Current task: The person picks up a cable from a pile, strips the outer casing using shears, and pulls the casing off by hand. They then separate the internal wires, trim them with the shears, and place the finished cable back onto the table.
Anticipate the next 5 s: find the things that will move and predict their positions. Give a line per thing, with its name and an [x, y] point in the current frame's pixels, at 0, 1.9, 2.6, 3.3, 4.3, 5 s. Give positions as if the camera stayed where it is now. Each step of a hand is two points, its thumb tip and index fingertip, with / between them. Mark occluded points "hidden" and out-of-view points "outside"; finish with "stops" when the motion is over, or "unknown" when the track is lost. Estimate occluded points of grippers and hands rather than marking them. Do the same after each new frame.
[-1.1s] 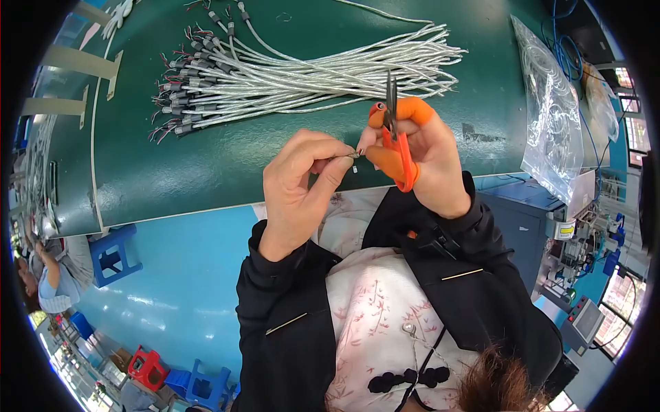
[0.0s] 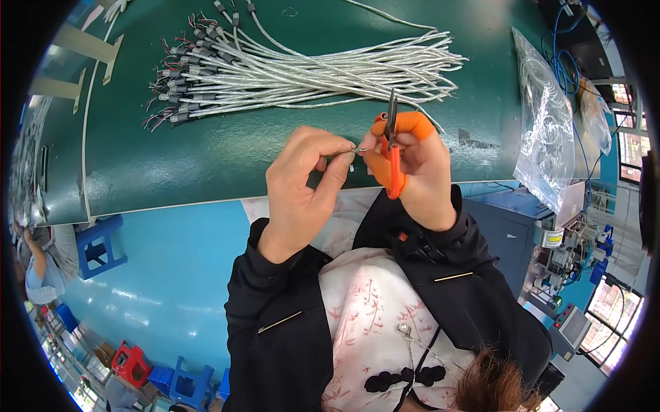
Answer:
orange-handled shears: [392, 146] [411, 167] [408, 179] [404, 183] [392, 171] [393, 177]
silver braided cable with grey connector: [355, 151] [358, 180] [359, 189] [357, 193] [351, 186] [345, 189]
left hand: [344, 156]/[348, 148] [344, 180]/[351, 171] [355, 193]/[357, 181] [356, 199]/[355, 188] [344, 192]/[348, 179] [340, 195]/[344, 183]
right hand: [369, 158]/[380, 129] [414, 189]/[411, 146] [411, 202]/[405, 157] [407, 206]/[398, 164] [386, 196]/[383, 156] [395, 197]/[389, 157]

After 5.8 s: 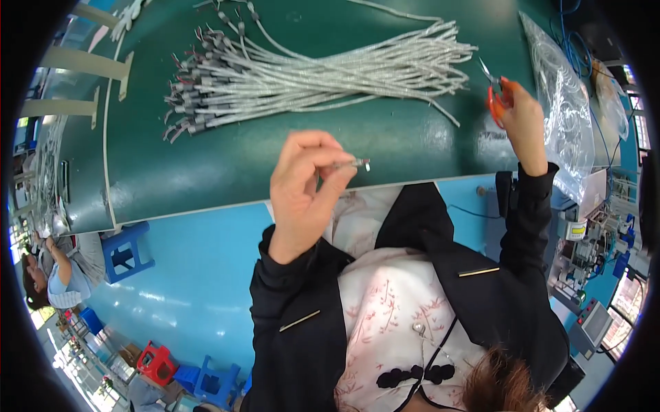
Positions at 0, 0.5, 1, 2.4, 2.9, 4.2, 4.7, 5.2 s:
silver braided cable with grey connector: [353, 163] [352, 148] [346, 147] [354, 157] [355, 155] outside stops
silver braided cable with grey connector: hidden hidden hidden hidden hidden hidden [375, 56] [367, 17]
left hand: [349, 169]/[347, 157] [354, 156]/[351, 146] [340, 159]/[337, 152] [341, 173]/[334, 156] [347, 173]/[348, 158] [239, 5]/outside [381, 84]/[385, 76] [350, 32]/[363, 16]
right hand: [492, 97]/[501, 82] [393, 155]/[381, 139] [340, 175]/[332, 157] [357, 157]/[343, 156] [359, 166]/[344, 164] [499, 28]/[491, 24] [499, 98]/[499, 90] [468, 99]/[453, 78]

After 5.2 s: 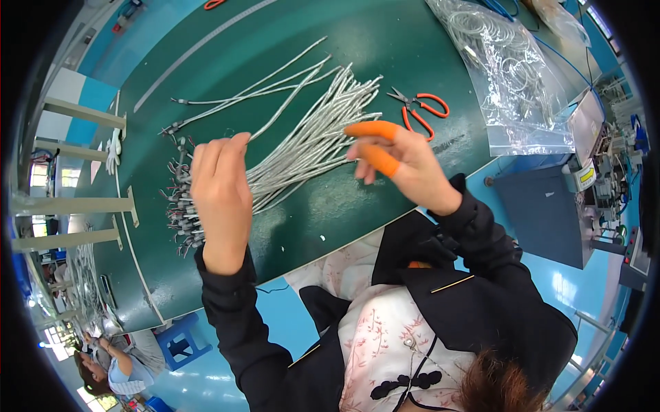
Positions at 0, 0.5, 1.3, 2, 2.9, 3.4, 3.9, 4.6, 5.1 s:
orange-handled shears: [418, 108] [418, 108] [418, 108] [433, 101] [348, 213] [346, 221] [334, 228] stops
silver braided cable with grey connector: [251, 137] [248, 306] [253, 298] [252, 300] [246, 293] stops
left hand: [246, 156]/[246, 140] [288, 291]/[282, 275] [292, 254]/[286, 243] [299, 234]/[297, 222] [288, 227]/[298, 225] [290, 228]/[300, 225] [301, 232]/[303, 223] stops
right hand: [368, 150]/[352, 135] [291, 234]/[279, 235] [332, 209]/[326, 196] [438, 107]/[437, 94] [348, 226]/[340, 204] [347, 235]/[337, 205] [341, 241]/[325, 209] stops

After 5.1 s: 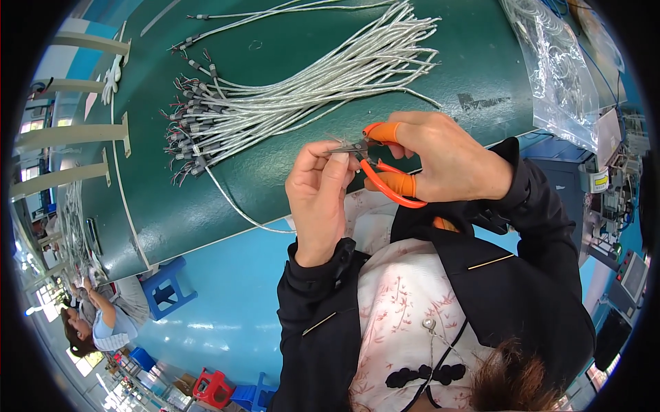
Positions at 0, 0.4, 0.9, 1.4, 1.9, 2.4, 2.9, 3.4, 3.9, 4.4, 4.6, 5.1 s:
left hand: [341, 156]/[341, 146] [339, 156]/[339, 149] [343, 157]/[342, 148] [342, 156]/[345, 149] [345, 159]/[348, 150] [342, 159]/[349, 152] [344, 161]/[353, 155] [345, 163]/[354, 158] [343, 158]/[344, 149] [344, 158]/[346, 152] [344, 158]/[347, 151] [343, 161]/[353, 160]

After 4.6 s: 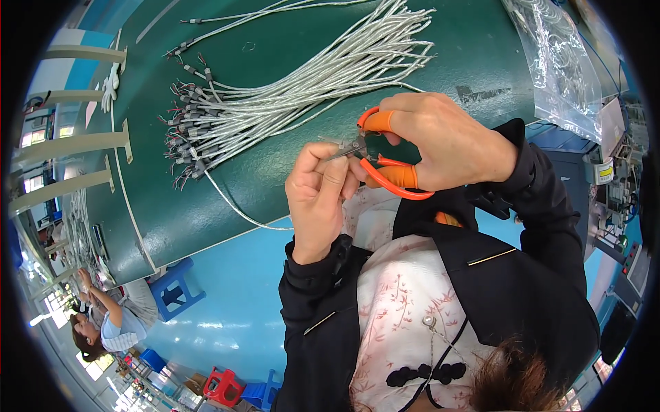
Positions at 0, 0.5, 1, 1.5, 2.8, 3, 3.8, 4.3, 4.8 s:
orange-handled shears: [376, 152] [379, 155] [383, 159] [383, 164] [376, 163] [379, 162] [456, 55] stops
silver braided cable with grey connector: [258, 224] [258, 225] [259, 227] [259, 225] [258, 220] [258, 220] [263, 230] [266, 225] [269, 213]
left hand: [339, 158]/[342, 150] [339, 161]/[349, 159] [337, 167]/[350, 168] [336, 174]/[349, 175] [333, 182]/[345, 186] [333, 182]/[346, 189] [348, 159]/[344, 151] [363, 173]/[362, 161] [362, 178]/[366, 168]
right hand: [382, 162]/[376, 131] [389, 167]/[378, 132] [397, 172]/[383, 136] [398, 175]/[381, 142] [383, 184]/[366, 144] [389, 182]/[370, 144] [434, 87]/[426, 78] [387, 166]/[388, 158] [391, 177]/[399, 172]

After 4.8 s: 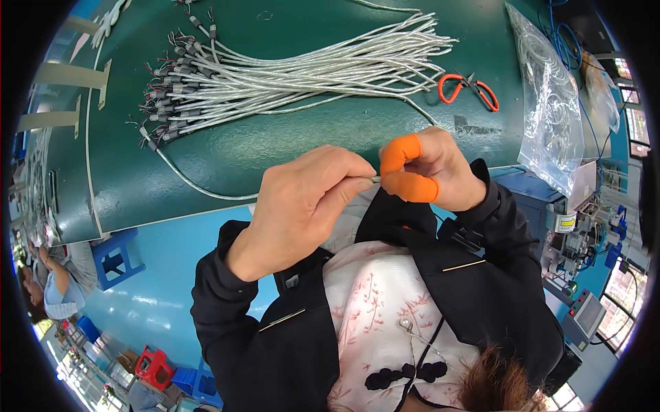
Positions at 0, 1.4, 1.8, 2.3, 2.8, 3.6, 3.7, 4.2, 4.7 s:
silver braided cable with grey connector: [247, 197] [242, 191] [253, 201] [248, 187] [252, 196] [244, 186] [247, 183] [245, 183] [253, 172]
left hand: [356, 181]/[364, 171] [355, 174]/[357, 167] [365, 172]/[369, 161] [354, 167]/[362, 155] [360, 160]/[354, 150] [353, 163]/[354, 153] [352, 165]/[356, 156] [354, 189]/[362, 177] [358, 182]/[362, 172]
right hand: [385, 186]/[393, 182] [379, 171]/[390, 162] [375, 167]/[393, 149] [374, 185]/[376, 151] [369, 158]/[380, 148] [364, 169]/[372, 145] [366, 170]/[374, 150] [381, 192]/[388, 203] [396, 161]/[384, 199]

